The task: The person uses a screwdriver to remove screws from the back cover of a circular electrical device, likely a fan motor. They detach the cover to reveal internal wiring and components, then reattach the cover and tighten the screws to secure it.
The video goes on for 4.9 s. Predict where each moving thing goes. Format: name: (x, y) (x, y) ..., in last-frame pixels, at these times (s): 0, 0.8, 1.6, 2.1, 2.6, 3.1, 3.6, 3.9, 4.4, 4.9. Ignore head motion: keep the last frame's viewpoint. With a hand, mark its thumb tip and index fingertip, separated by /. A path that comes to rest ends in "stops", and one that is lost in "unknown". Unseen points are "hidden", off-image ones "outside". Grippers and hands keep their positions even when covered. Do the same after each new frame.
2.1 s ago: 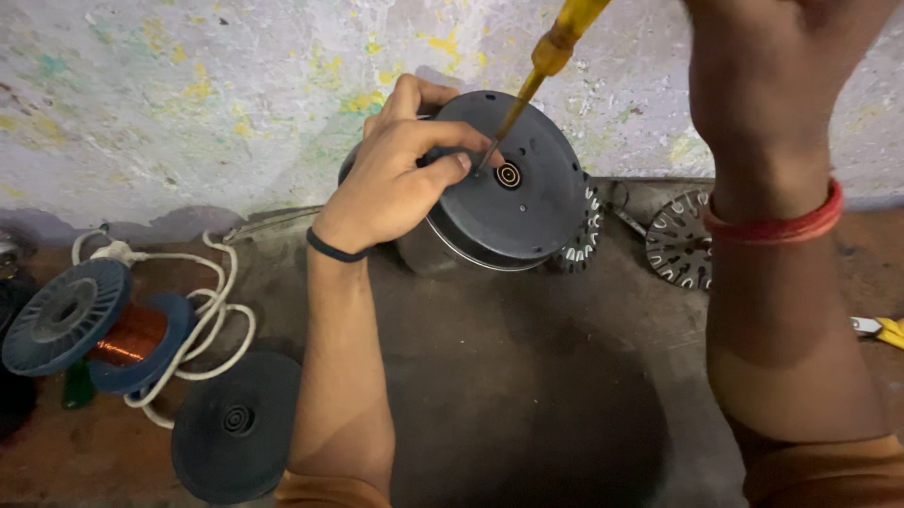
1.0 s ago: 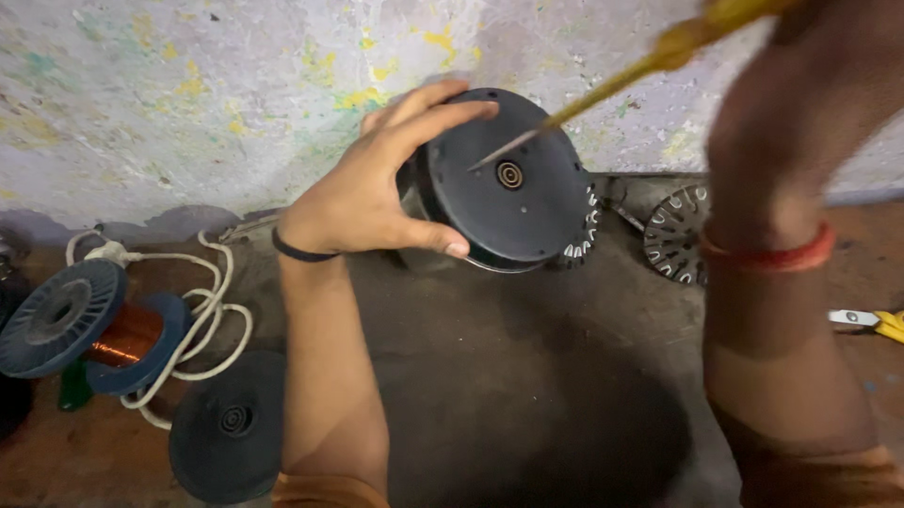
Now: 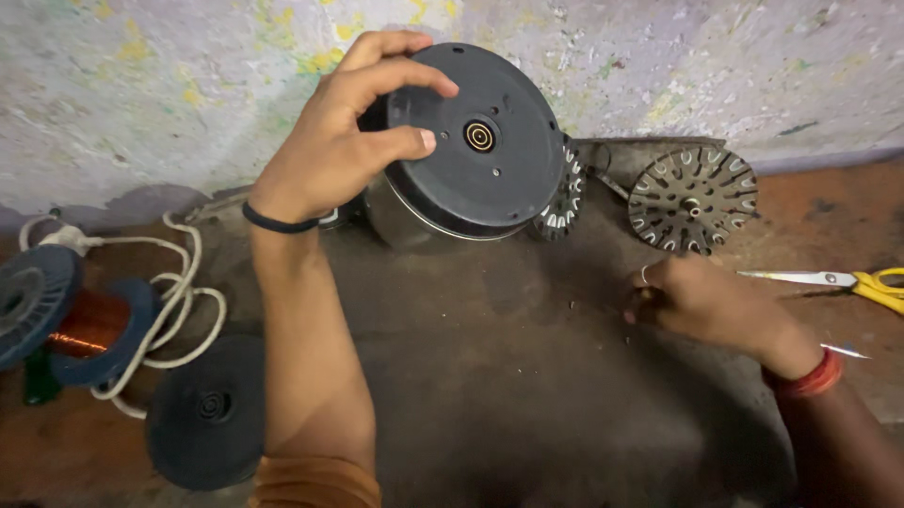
steel electric kettle with round dark base: (465, 145) (468, 163) (461, 192) (459, 203) (462, 204) (462, 189) (453, 189) (437, 213) (443, 219) (438, 221)
yellow-handled screwdriver: (734, 319) (669, 265) (579, 126) (639, 231) (636, 233) (607, 138) (540, 180) (526, 212) (526, 222) (530, 223)
left hand: (421, 147)/(441, 96) (443, 162)/(431, 49) (428, 225)/(440, 100) (422, 242)/(439, 118) (423, 243)/(440, 116) (441, 139)/(430, 95) (367, 73)/(376, 99) (305, 115)/(337, 139) (309, 116)/(338, 147) (322, 134)/(341, 160)
right hand: (634, 309)/(627, 305) (638, 275)/(640, 265) (543, 136)/(541, 138) (549, 269)/(535, 267) (546, 272)/(541, 269) (545, 151)/(531, 120) (462, 228)/(518, 98) (451, 233)/(508, 126) (457, 237)/(525, 152) (461, 228)/(505, 132)

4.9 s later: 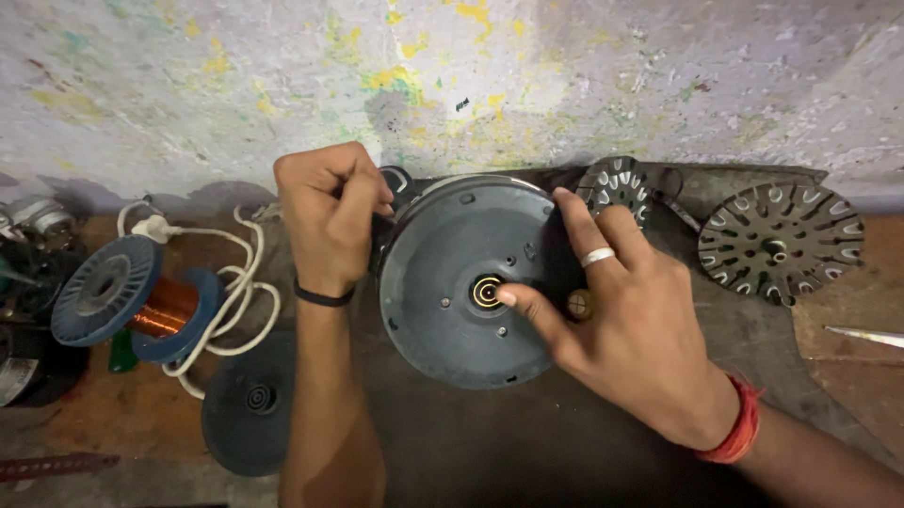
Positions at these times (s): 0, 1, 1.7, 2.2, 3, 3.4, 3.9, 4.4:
yellow-handled screwdriver: (581, 303) (596, 292) (592, 287) (595, 283) (597, 276) (597, 279) stops
left hand: (365, 172)/(383, 199) (377, 160)/(385, 195) (378, 161)/(385, 197) (379, 158)/(387, 195) (386, 150)/(370, 184) stops
right hand: (502, 298)/(567, 191) (512, 297)/(583, 212) (517, 298)/(592, 242) (519, 294)/(597, 245) (519, 287)/(568, 182) (518, 289)/(561, 183) (515, 284)/(568, 195) (520, 286)/(572, 198)

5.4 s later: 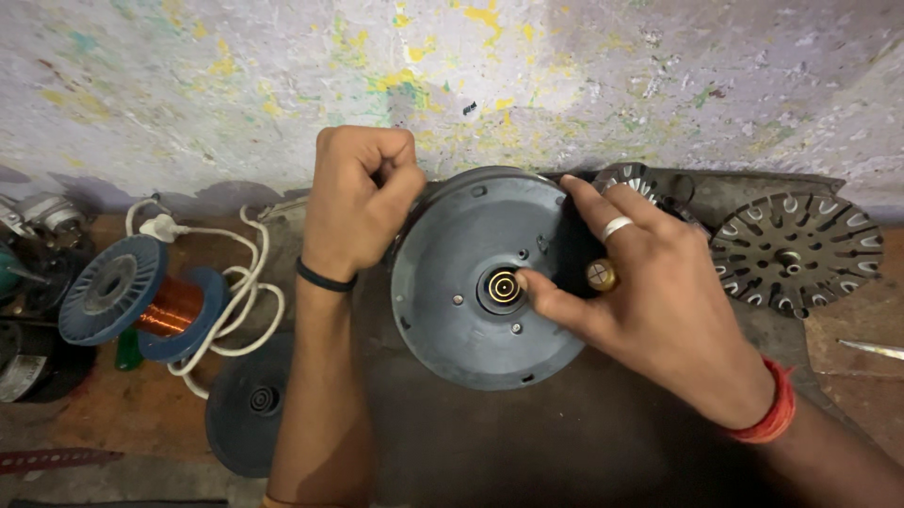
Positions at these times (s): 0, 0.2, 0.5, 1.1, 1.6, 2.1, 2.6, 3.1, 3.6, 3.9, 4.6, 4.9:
steel electric kettle with round dark base: (496, 278) (498, 278) (504, 278) (502, 278) (501, 276) (504, 273) (501, 275) (496, 272) (496, 273) (488, 275) (486, 274) (499, 256)
yellow-handled screwdriver: (602, 275) (603, 274) (608, 267) (609, 272) (606, 270) (615, 265) (610, 279) (604, 269) (596, 272) (589, 282) (586, 275) (604, 249)
left hand: (409, 165)/(386, 190) (416, 167)/(390, 190) (418, 165)/(388, 188) (414, 165)/(388, 188) (412, 160)/(388, 186) (409, 150)/(384, 183) (410, 154)/(384, 183) (408, 159)/(384, 185) (411, 162)/(385, 186) (412, 167)/(388, 185) (405, 161)/(381, 180) (397, 139)/(401, 163)
right hand: (526, 284)/(573, 181) (529, 284)/(573, 180) (533, 279)/(574, 181) (531, 283)/(581, 192) (528, 281)/(582, 185) (538, 275)/(590, 191) (526, 277)/(591, 194) (525, 276)/(579, 181) (522, 278)/(567, 176) (511, 285)/(559, 180) (513, 276)/(561, 176) (526, 251)/(579, 157)

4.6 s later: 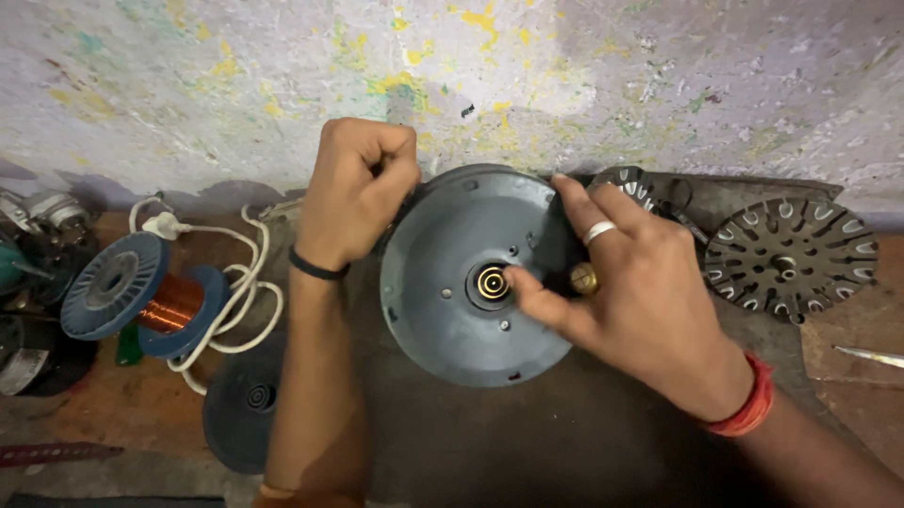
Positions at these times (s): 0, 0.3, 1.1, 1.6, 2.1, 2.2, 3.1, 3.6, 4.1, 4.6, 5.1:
steel electric kettle with round dark base: (486, 275) (499, 258) (508, 247) (505, 244) (506, 241) (506, 240) (505, 250) (501, 247) (499, 248) (499, 257) (502, 251)
yellow-handled screwdriver: (585, 278) (603, 252) (632, 226) (658, 218) (655, 216) (656, 215) (622, 218) (696, 289) (649, 289) (708, 278) (702, 260)
left hand: (409, 163)/(385, 182) (401, 141)/(404, 165) (424, 136)/(433, 141) (473, 214)/(483, 129) (470, 208)/(483, 127) (471, 205)/(483, 128) (470, 206)/(485, 115) (468, 186)/(475, 104) (456, 201)/(464, 116) (460, 211)/(485, 139) (457, 200)/(475, 135)
right hand: (513, 278)/(562, 179) (526, 254)/(580, 161) (544, 232)/(591, 159) (571, 249)/(612, 185) (567, 243)/(608, 184) (566, 240)/(607, 181) (538, 244)/(582, 167) (510, 381)/(605, 159) (517, 369)/(572, 171) (509, 383)/(579, 178) (522, 375)/(578, 170)

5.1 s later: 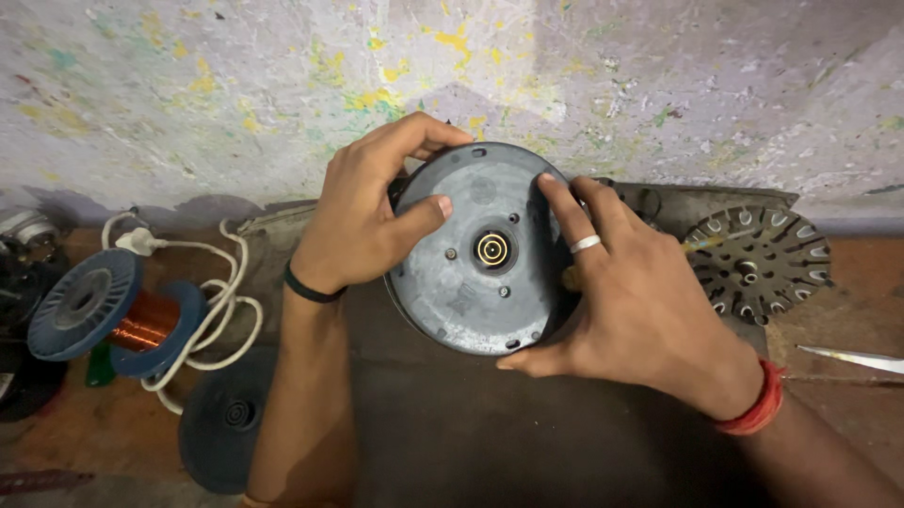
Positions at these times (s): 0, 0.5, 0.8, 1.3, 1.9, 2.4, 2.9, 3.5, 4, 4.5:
yellow-handled screwdriver: (667, 253) (635, 263) (804, 241) (679, 241) (653, 248) (726, 280) (633, 345) (685, 264) (626, 202) (574, 232)
small metal screw: (597, 360) (597, 360) (597, 360) (597, 360) (597, 360) (597, 360) (607, 359) (608, 234) (510, 210) (515, 214)
left hand: (444, 203)/(460, 143) (443, 203)/(458, 144) (448, 187)/(463, 126) (454, 184)/(465, 131) stops
right hand: (508, 369)/(555, 174) (575, 326)/(557, 182) (789, 287)/(817, 209) (733, 247)/(783, 160) (674, 246)/(721, 166) (689, 289)/(705, 211) (638, 367)/(620, 354) (616, 246)/(625, 233) (538, 223)/(515, 203) (533, 223)/(526, 208)

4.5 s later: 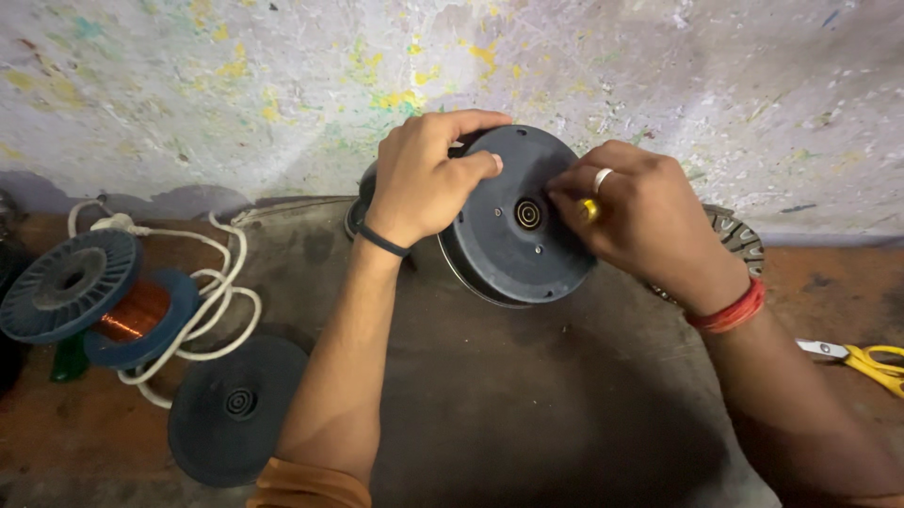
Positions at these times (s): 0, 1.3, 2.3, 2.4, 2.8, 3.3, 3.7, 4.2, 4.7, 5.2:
yellow-handled screwdriver: (596, 209) (594, 183) (826, 109) (822, 120) (716, 131) (710, 123) (694, 109) (682, 107) stops
right hand: (561, 202)/(556, 188) (563, 198)/(561, 185) (808, 56)/(796, 64) (871, 49)/(837, 69) (893, 49)/(817, 97) outside/(796, 77) (797, 36)/(776, 33) (808, 48)/(805, 14) (753, 59)/(793, 19) (733, 61)/(763, 25)

